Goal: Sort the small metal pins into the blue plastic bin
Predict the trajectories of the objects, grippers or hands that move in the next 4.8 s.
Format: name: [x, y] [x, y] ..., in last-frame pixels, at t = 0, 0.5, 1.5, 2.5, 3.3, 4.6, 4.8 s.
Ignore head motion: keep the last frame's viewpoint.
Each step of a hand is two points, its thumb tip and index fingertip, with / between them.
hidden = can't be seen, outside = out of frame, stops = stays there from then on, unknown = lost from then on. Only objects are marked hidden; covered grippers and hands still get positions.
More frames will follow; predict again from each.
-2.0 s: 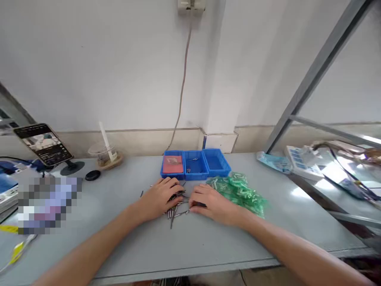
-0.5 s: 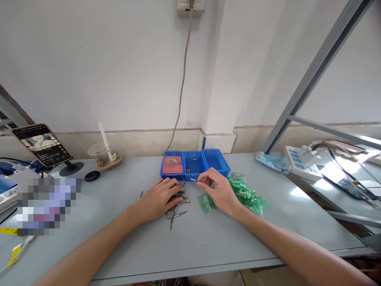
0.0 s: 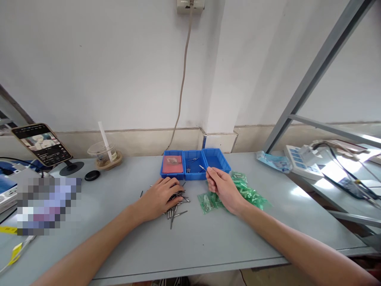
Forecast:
small metal pin: [182, 212] [182, 212] [179, 212] [195, 175] [196, 182] stops
right hand: [208, 166]/[210, 179] [208, 168]/[206, 176] [189, 220]/[181, 215] [200, 176]/[197, 180] [197, 183]/[203, 186] [195, 183]/[204, 185] [196, 182]/[198, 185]

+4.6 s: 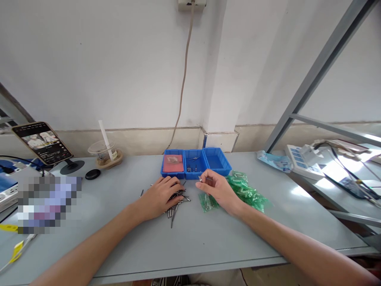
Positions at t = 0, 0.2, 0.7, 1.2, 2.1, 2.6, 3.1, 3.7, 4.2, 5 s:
small metal pin: [200, 180] [199, 180] [200, 179] [201, 173] [199, 170] [199, 170] hidden hidden hidden hidden
right hand: [196, 182]/[204, 184] [197, 182]/[198, 184] [196, 182]/[202, 183] [202, 172]/[203, 182] [203, 171]/[203, 180] [205, 171]/[203, 178] [205, 171]/[200, 175] [191, 209]/[187, 206] [194, 198]/[191, 196] [191, 215]/[182, 210]

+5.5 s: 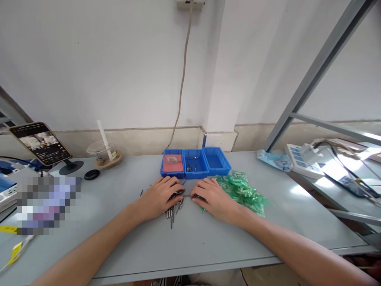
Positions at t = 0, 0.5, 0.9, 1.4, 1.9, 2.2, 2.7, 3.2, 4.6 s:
small metal pin: hidden hidden [188, 199] [195, 178] [193, 183] [198, 172] [199, 170] [193, 184] [191, 183]
right hand: [193, 198]/[192, 199] [192, 202]/[187, 199] [194, 197]/[195, 200] [202, 179]/[199, 182] [201, 182]/[198, 185] [201, 174]/[198, 179] [202, 173]/[202, 176] [201, 183]/[198, 186] [195, 185]/[197, 186]

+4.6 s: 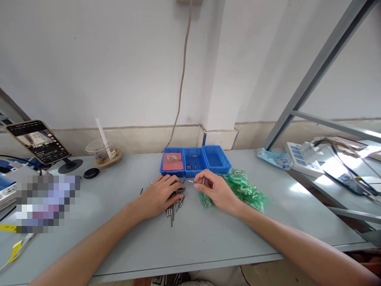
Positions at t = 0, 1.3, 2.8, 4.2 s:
small metal pin: hidden hidden [190, 201] [197, 179]
right hand: [195, 183]/[197, 184] [191, 203]/[185, 202] [190, 206]/[192, 204] [203, 178]/[199, 184]

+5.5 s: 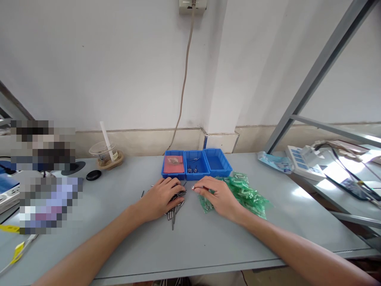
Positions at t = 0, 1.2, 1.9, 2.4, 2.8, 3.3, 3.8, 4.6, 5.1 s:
small metal pin: [194, 188] [196, 182] [197, 182] [198, 180] [201, 176] [205, 171] [200, 176] [195, 185] [202, 172]
right hand: [197, 188]/[193, 191] [198, 183]/[203, 188] [199, 183]/[204, 186] [201, 181]/[205, 184] [204, 175]/[205, 185] [208, 170]/[210, 181] [202, 177]/[204, 180] [199, 185]/[201, 189] [205, 172]/[204, 181]

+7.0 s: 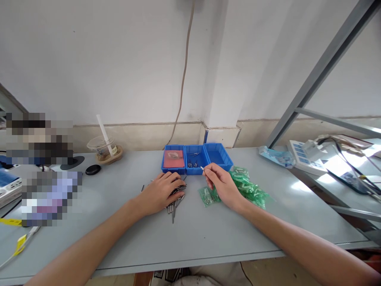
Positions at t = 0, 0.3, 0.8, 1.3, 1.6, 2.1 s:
small metal pin: [202, 168] [202, 169] [200, 175] [201, 168] [201, 168] [198, 175]
right hand: [206, 169]/[205, 177] [202, 171]/[206, 175] [203, 178]/[206, 179] [204, 171]/[203, 177] [204, 170]/[203, 176] [199, 178]/[204, 179]

